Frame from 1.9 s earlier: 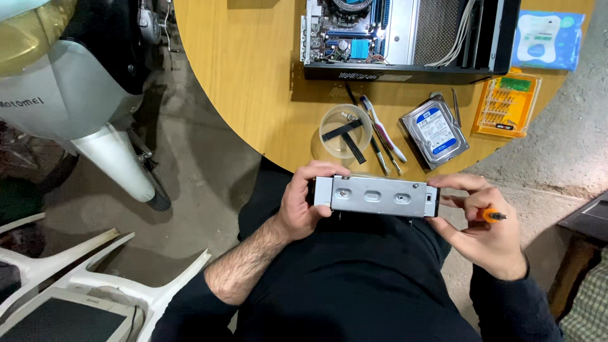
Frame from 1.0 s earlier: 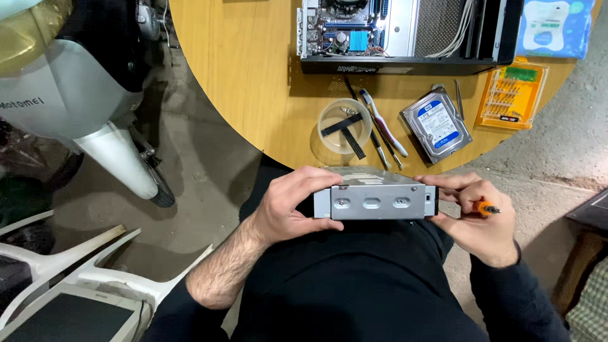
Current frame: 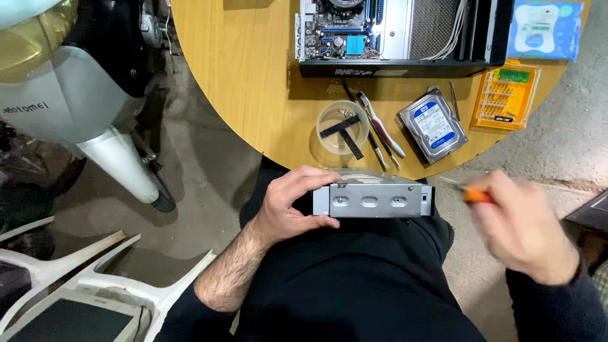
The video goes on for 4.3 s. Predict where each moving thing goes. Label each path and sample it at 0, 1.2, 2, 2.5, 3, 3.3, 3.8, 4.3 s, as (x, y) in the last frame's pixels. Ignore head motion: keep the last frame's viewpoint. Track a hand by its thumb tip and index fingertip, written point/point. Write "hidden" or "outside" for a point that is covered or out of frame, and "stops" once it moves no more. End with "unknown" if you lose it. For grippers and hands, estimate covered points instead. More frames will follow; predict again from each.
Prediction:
silver metal drive cage with optical drive: (372, 199) (340, 198) (334, 202) (373, 202) (364, 203) (372, 231) (409, 196) (395, 187)
orange-handled screwdriver: (474, 196) hidden hidden (473, 151) (413, 174) (444, 189) (478, 176) (460, 171)
left hand: (340, 225)/(334, 177) (340, 223)/(335, 176) (337, 227)/(337, 181) (339, 228)/(340, 176) (320, 233)/(336, 183) (316, 300)/(344, 215) (349, 285)/(382, 197) (340, 264)/(370, 173)
right hand: (478, 197)/(472, 198) (345, 220)/(369, 227) (358, 231)/(367, 224) (455, 165)/(472, 180) (414, 181)/(399, 193) (426, 204)/(412, 195) (434, 180)/(448, 180) (427, 175)/(438, 178)

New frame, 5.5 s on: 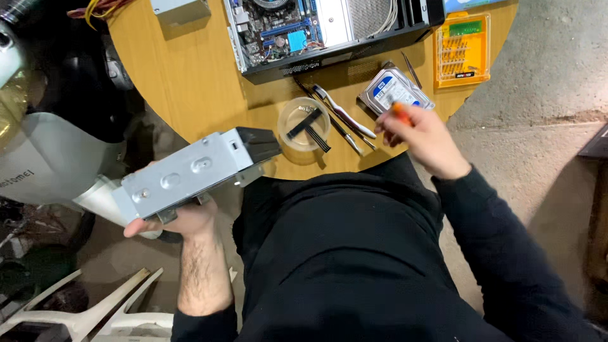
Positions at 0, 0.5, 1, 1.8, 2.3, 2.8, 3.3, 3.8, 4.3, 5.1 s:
silver metal drive cage with optical drive: (190, 176) (203, 192) (223, 208) (274, 201) (280, 198) (290, 195) (265, 187) (279, 192) (279, 194) (284, 202)
orange-handled screwdriver: (400, 112) (366, 146) (361, 139) (349, 138) (349, 140) (368, 184) (306, 205) (305, 192) (301, 198) (346, 206)
left hand: (125, 228)/(153, 171) (138, 248)/(173, 194) (159, 255)/(204, 197) (217, 249)/(249, 195) (227, 214)/(243, 186) (266, 187)/(267, 185) (275, 200)/(275, 198) (270, 203)/(268, 199) (270, 204)/(268, 200) (213, 224)/(247, 172)
right hand: (386, 121)/(378, 124) (361, 153)/(361, 142) (355, 142)/(357, 136) (356, 136)/(358, 133) (362, 138)/(362, 135) (339, 177)/(334, 168) (282, 208)/(283, 194) (307, 193)/(305, 182) (302, 204)/(301, 188) (322, 232)/(321, 186)

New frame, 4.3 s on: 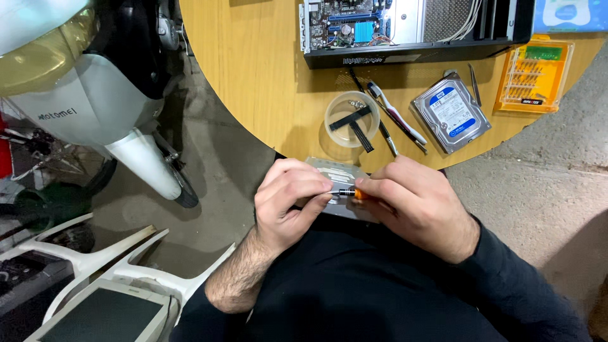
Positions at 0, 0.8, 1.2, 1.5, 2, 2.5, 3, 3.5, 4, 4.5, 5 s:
silver metal drive cage with optical drive: (340, 184) (336, 193) (324, 192) (271, 196) (335, 174) (278, 141) (267, 137) (297, 145) (319, 153) stops
orange-handled screwdriver: (358, 193) (398, 211) (408, 189) (403, 172) (418, 158) (361, 138) (332, 141) (486, 111) (497, 132) (515, 166) (491, 165)
hard drive with blue and white label: (449, 112) (449, 112) (449, 112) (449, 112) (449, 112) (449, 112) (449, 112) (449, 112) (444, 106) (438, 171) (436, 138)
left hand: (330, 193)/(328, 188) (269, 200)/(302, 156) (253, 210)/(300, 171) (169, 203)/(236, 178) (191, 231)/(316, 174) (264, 136)/(257, 124) (243, 141)/(248, 140) (279, 148)/(281, 137) (300, 161)/(298, 140) (295, 153)/(304, 133) (292, 148)/(300, 137)
right hand: (358, 199)/(361, 183) (365, 231)/(375, 185) (395, 236)/(378, 182) (383, 177)/(391, 186) (377, 172)/(402, 165) (313, 165)/(352, 142) (342, 137)/(343, 140) (477, 118)/(481, 100) (422, 124)/(466, 75) (482, 160)/(465, 160) (472, 149)/(469, 144)

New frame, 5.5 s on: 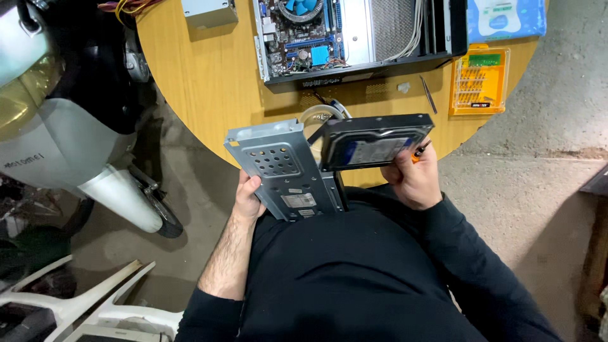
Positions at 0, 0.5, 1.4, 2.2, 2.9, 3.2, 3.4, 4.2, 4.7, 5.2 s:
silver metal drive cage with optical drive: (285, 173) (285, 173) (288, 170) (300, 151) (296, 151) (297, 156) (298, 155) (307, 166) (310, 166) (303, 175)
orange-handled screwdriver: (417, 155) (411, 153) (423, 148) (345, 180) (349, 161) (347, 159) (348, 159) (353, 159) (356, 160) (353, 170)
hard drive with blue and white label: (376, 143) (371, 138) (371, 133) (293, 171) (286, 173) (283, 177) (282, 182) (225, 159) (226, 157) (273, 174)
left hand: (260, 176)/(265, 160) (259, 177)/(264, 159) (259, 167)/(269, 156) (292, 183)/(279, 156) (274, 184)/(270, 167) (270, 186)/(260, 159) (259, 178)/(255, 154) (201, 165)/(193, 150) (198, 161)/(192, 138) (285, 201)/(261, 150)
right hand: (399, 147)/(398, 143) (396, 142)/(394, 138) (399, 139)/(406, 131) (316, 180)/(333, 177) (322, 180)/(326, 141) (318, 179)/(329, 150) (323, 182)/(333, 154) (330, 183)/(334, 152) (334, 188)/(333, 153) (329, 201)/(330, 159)

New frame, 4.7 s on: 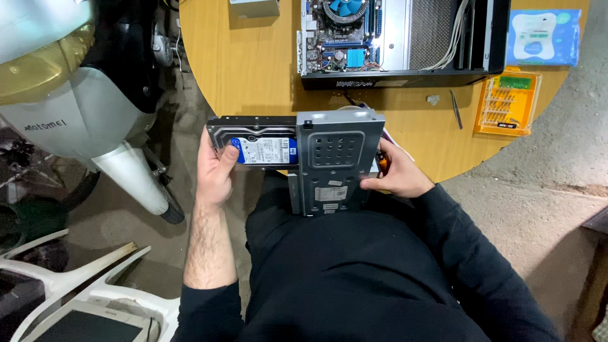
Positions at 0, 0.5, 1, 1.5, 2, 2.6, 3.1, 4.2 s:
silver metal drive cage with optical drive: (335, 163) (329, 171) (353, 204) (340, 232) (315, 228) (331, 163) (323, 157) (265, 149)
orange-handled screwdriver: (382, 162) (380, 171) (393, 191) (393, 185) (393, 179) (386, 174) hidden hidden
hard drive with blue and white label: (257, 143) (303, 165) (302, 206) (288, 270) (248, 276) (320, 252) (296, 215) (259, 200)
left hand: (229, 143)/(225, 120) (309, 193)/(291, 141) (330, 217)/(322, 194) (311, 261)/(315, 252) (252, 279)/(282, 242) (315, 203)/(346, 228) (263, 169)/(296, 157) (248, 164)/(248, 161)
right hand: (356, 187)/(359, 153) (352, 199)/(358, 158) (368, 218)/(379, 190) (357, 222)/(371, 197) (379, 180)/(370, 167) (365, 146)/(359, 144) (357, 155)/(362, 152) (356, 163)/(353, 151)

